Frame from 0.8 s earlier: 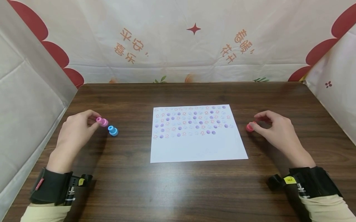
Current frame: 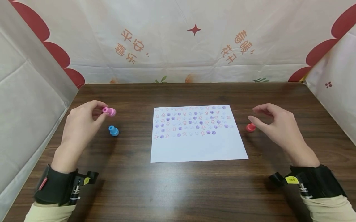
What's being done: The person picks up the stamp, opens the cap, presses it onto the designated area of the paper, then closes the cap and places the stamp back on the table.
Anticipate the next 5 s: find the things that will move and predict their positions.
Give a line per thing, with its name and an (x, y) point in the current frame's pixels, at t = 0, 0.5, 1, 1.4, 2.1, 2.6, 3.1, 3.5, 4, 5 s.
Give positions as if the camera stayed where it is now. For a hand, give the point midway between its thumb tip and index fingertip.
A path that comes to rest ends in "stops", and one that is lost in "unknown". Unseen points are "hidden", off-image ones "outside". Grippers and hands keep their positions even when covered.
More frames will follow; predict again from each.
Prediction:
pink stamp: (108, 111) (120, 109) (129, 109) (137, 111) (147, 115) (151, 117) (159, 121) (163, 123) (168, 126) (179, 128)
pink stamp cap: (113, 113) (125, 109) (134, 110) (142, 112) (152, 115) (157, 117) (164, 121) (169, 123) (174, 126) (184, 128)
left hand: (112, 111) (124, 109) (132, 110) (140, 112) (151, 116) (155, 118) (162, 122) (167, 126) (172, 127) (182, 129)
right hand: (258, 115) (250, 113) (243, 114) (237, 115) (231, 118) (229, 119) (224, 123) (222, 124) (219, 125) (210, 128)

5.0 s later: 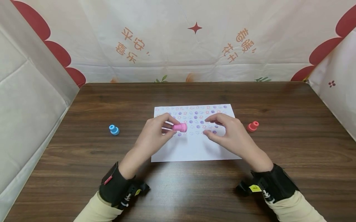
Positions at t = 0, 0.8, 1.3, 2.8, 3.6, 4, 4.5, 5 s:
pink stamp: (179, 128) (185, 131) (186, 134) (186, 133) (181, 131) (172, 126) stops
pink stamp cap: (185, 128) (190, 131) (192, 134) (192, 133) (196, 131) (207, 126) stops
left hand: (183, 129) (188, 132) (190, 135) (190, 135) (185, 132) (175, 127) stops
right hand: (211, 127) (200, 133) (194, 136) (195, 135) (200, 133) (211, 129) stops

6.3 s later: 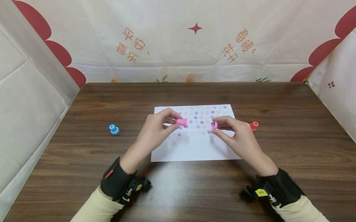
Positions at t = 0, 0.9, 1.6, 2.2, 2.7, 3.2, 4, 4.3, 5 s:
pink stamp: (182, 123) (194, 120) (197, 114) (206, 111) (214, 111) (218, 110) (219, 113) (221, 115) (223, 124)
pink stamp cap: (214, 126) (221, 126) (226, 124) (230, 124) (233, 123) (235, 122) (237, 120) (239, 119) (243, 118)
left hand: (187, 123) (197, 120) (200, 114) (210, 111) (219, 109) (223, 109) (225, 112) (227, 114) (230, 123)
right hand: (219, 128) (226, 128) (231, 126) (234, 125) (237, 125) (240, 124) (243, 123) (245, 121) (247, 119)

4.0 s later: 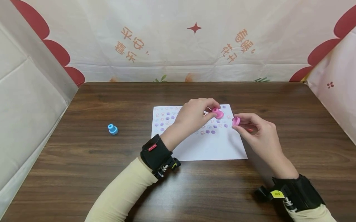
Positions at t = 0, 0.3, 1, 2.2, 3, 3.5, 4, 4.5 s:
pink stamp: (218, 113) (220, 116) (222, 124) (222, 131) hidden hidden hidden hidden
left hand: (224, 112) (226, 114) (229, 123) (228, 127) stops

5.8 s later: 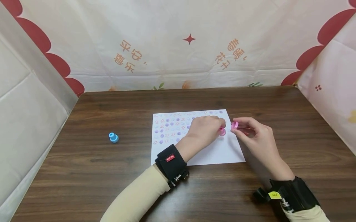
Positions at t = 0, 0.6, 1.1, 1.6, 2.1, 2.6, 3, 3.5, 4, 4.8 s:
pink stamp: (222, 131) (205, 126) (184, 125) (188, 131) (190, 134) (193, 136) (197, 137) (198, 138) (197, 140) (204, 135)
pink stamp cap: (234, 125) (229, 123) (223, 121) (216, 128) (210, 133) (205, 137) (204, 137) (204, 139) (203, 140) (210, 135)
left hand: (227, 130) (210, 125) (188, 125) (192, 131) (195, 135) (198, 138) (201, 138) (202, 140) (201, 141) (187, 136)
right hand: (239, 127) (233, 125) (227, 124) (221, 130) (215, 136) (210, 139) (209, 139) (208, 141) (206, 143) (208, 136)

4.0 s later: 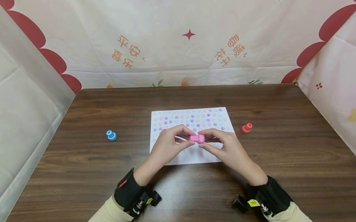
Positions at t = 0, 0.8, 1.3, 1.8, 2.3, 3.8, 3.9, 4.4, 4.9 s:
pink stamp: (196, 139) (203, 133) (221, 120) (249, 106) (267, 108) (264, 126) stops
pink stamp cap: (202, 139) (209, 133) (228, 122) (254, 110) (265, 112) (261, 129) stops
left hand: (200, 139) (186, 134) (146, 119) (120, 116) (109, 122) (120, 132) (119, 132) (117, 133) (116, 130)
right hand: (205, 141) (207, 134) (226, 121) (254, 107) (270, 106) (269, 125) stops

